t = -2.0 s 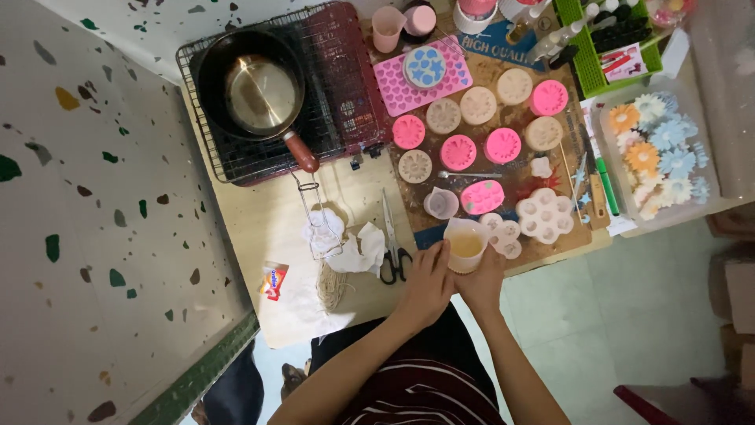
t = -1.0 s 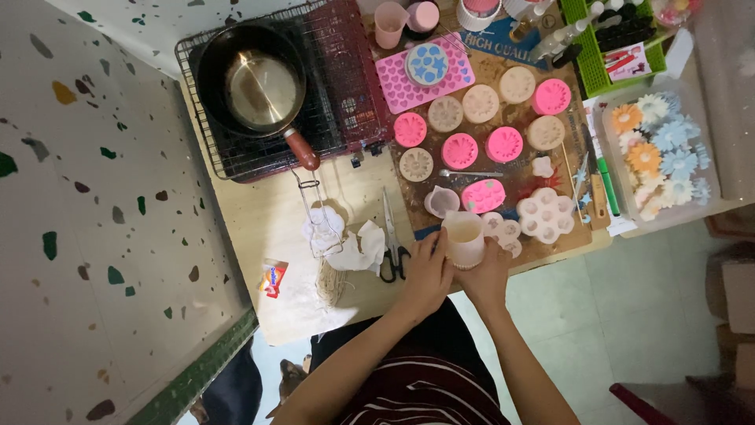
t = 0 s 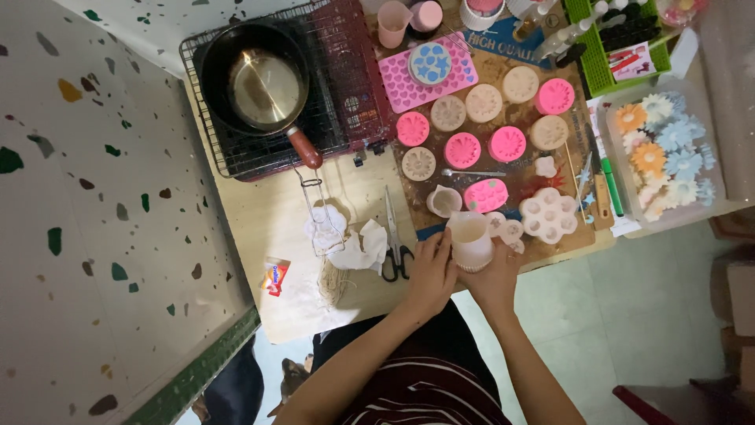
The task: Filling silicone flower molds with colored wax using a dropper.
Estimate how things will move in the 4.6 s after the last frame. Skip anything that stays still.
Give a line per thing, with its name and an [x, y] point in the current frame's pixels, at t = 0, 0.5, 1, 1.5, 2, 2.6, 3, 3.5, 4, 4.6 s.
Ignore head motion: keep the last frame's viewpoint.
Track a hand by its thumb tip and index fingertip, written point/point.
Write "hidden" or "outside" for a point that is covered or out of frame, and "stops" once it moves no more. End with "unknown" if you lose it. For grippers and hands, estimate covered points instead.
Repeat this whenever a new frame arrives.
translucent cup of yellow wax: [471, 240] [474, 236] [445, 220] [356, 185] stops
small translucent spouted cup: [445, 202] [445, 202] [445, 202] [445, 202] [445, 202] [437, 196] [439, 185] [600, 38] [528, 128] [444, 194]
left hand: [455, 263]/[447, 228] [455, 267]/[454, 233] [380, 270]/[377, 249] [333, 305]/[327, 284] [343, 301]/[337, 281] [358, 296]/[354, 278] [391, 246]/[396, 239] [439, 52]/[506, 54] [360, 80]/[412, 55] [373, 211]/[383, 193]
right hand: [452, 266]/[487, 242] [449, 253]/[479, 234] [416, 235]/[449, 198] [352, 205]/[363, 169] [426, 218]/[451, 209] [438, 208]/[453, 198] [452, 196]/[457, 190] [654, 29]/[675, 12] [562, 123]/[576, 110] [456, 201]/[459, 197]

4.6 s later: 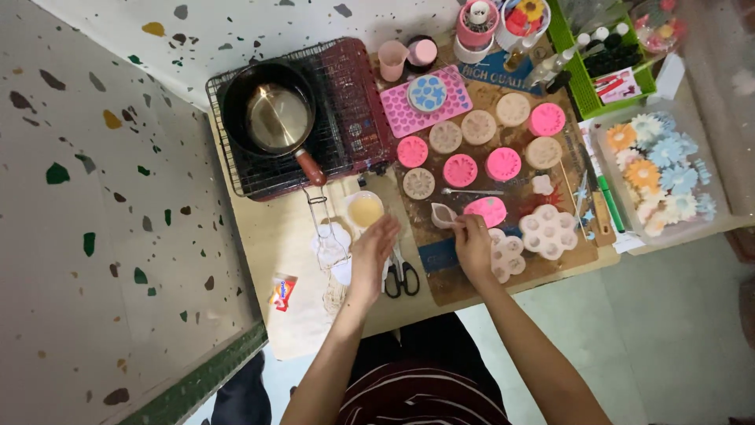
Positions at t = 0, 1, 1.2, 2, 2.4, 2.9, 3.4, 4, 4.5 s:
left hand: [377, 230]/[387, 215] [383, 280]/[383, 267] [376, 286]/[378, 273] [390, 278]/[391, 272] [505, 247]/[499, 228] [526, 207]/[536, 190] [506, 211]/[509, 203] [503, 218]/[509, 214] [499, 225]/[504, 220]
right hand: [457, 223]/[460, 219] [363, 237]/[381, 202] [350, 235]/[358, 201] [442, 260]/[444, 252] [505, 243]/[484, 233] [629, 132]/[635, 123] [606, 85]/[613, 80] [589, 93]/[593, 80] [603, 75]/[609, 74]

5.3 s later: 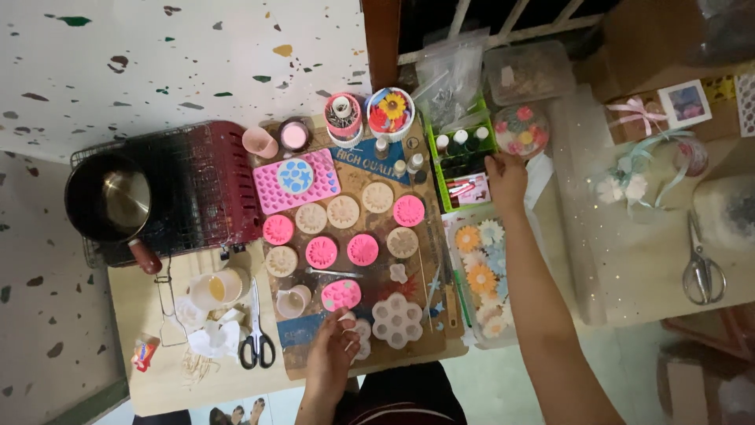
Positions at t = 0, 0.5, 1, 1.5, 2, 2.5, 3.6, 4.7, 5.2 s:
left hand: [332, 321]/[343, 309] [336, 320]/[348, 309] [347, 317]/[356, 306] [340, 324]/[349, 313] [339, 320]/[348, 310] [342, 318]/[351, 308] [347, 317]/[355, 307] [341, 315]/[350, 304] [331, 307]/[349, 300]
right hand: [484, 157]/[492, 155] [450, 177]/[458, 164] [480, 176]/[476, 157] [464, 164]/[467, 151] [454, 172]/[446, 156] [445, 161]/[461, 156] [447, 153]/[457, 148] [468, 161]/[475, 160] [470, 223]/[465, 220]

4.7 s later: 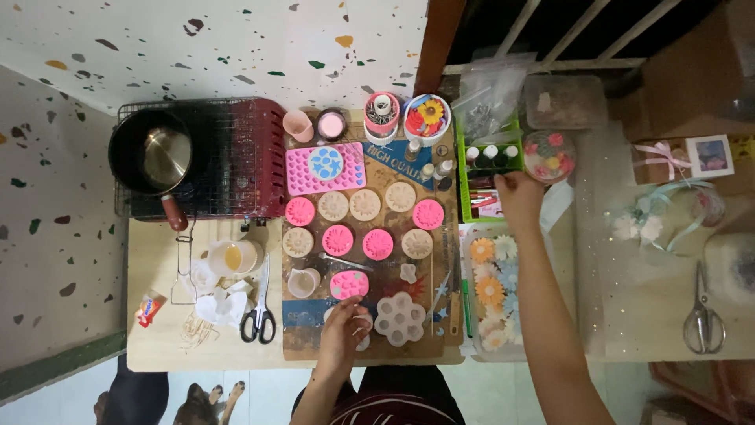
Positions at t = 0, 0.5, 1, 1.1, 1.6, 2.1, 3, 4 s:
purple dye bottle: hidden [491, 245] [373, 287] [360, 303] [341, 297] [279, 336] [283, 308] [285, 324]
black bottle cap: hidden hidden [399, 278] [383, 294] [358, 296] [299, 324] hidden [291, 319]
crumpled white tissue: [222, 307] [222, 307] [222, 307] [222, 307] [222, 307] [233, 319] [275, 323] [290, 340]
left hand: [349, 306]/[359, 297] [340, 297]/[358, 294] [350, 346]/[332, 309] [331, 357]/[313, 317] [238, 317]/[223, 318] [222, 323]/[224, 321] [268, 333]/[263, 308] [259, 339]/[270, 319]
right hand: [495, 178]/[502, 179] [489, 238]/[484, 234] [402, 285]/[395, 273] [387, 300]/[382, 286] [364, 298]/[363, 289] [305, 327]/[300, 315] [276, 316]/[274, 306] [286, 329]/[286, 316]

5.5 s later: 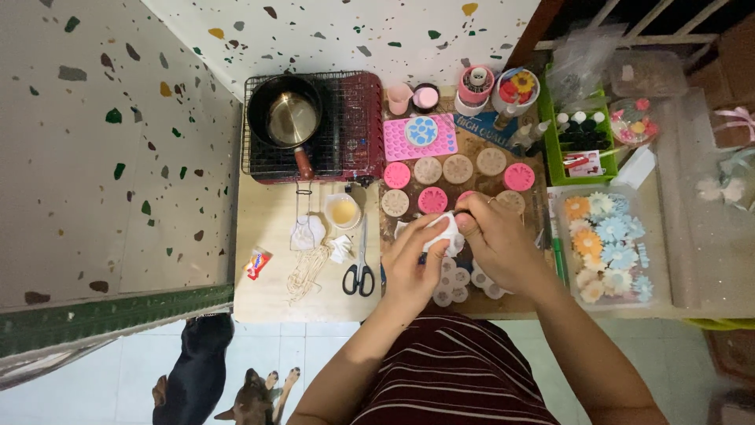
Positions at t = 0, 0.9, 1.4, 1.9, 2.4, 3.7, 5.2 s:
purple dye bottle: [449, 222] [466, 219] [448, 226] [497, 220] [448, 237] [447, 233] [459, 233]
black bottle cap: hidden [483, 211] [479, 223] [524, 210] [475, 220] [472, 227] [483, 228]
crumpled white tissue: [444, 235] [451, 231] [433, 235] [435, 225] [443, 241] [447, 243] [458, 255]
left hand: [445, 238]/[444, 221] [434, 233]/[438, 217] [429, 233]/[429, 214] [415, 229]/[417, 209] [415, 232]/[437, 228] [448, 243]/[446, 223] [454, 241]/[457, 226]
right hand: [455, 219]/[458, 213] [477, 218]/[476, 199] [477, 230]/[480, 211] [526, 211]/[514, 195] [482, 227]/[469, 211] [473, 235]/[469, 216] [496, 240]/[483, 225]

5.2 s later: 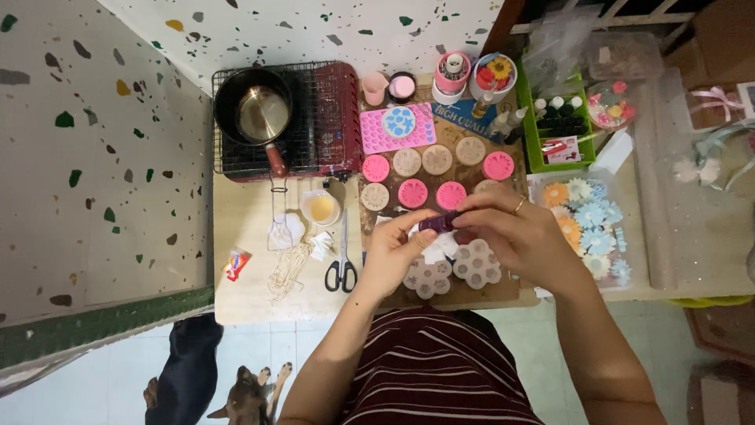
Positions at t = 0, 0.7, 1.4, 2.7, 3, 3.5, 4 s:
purple dye bottle: [436, 224] [439, 230] [389, 231] [391, 254] [418, 217] [403, 213] [399, 214]
black bottle cap: [459, 220] [477, 220] [473, 199] [453, 219] stops
crumpled white tissue: [438, 246] [434, 256] [397, 258] [375, 295] [332, 280] [322, 270] [319, 268]
left hand: [433, 232]/[435, 216] [427, 237]/[441, 228] [380, 240]/[396, 226] [373, 266]/[399, 255] [325, 276]/[341, 253] [316, 273]/[319, 244] [314, 268]/[315, 241]
right hand: [472, 230]/[459, 216] [484, 238]/[483, 232] [468, 207]/[471, 193] [394, 272]/[382, 253] [414, 228]/[417, 210] [395, 217]/[400, 209] [393, 216]/[397, 210]

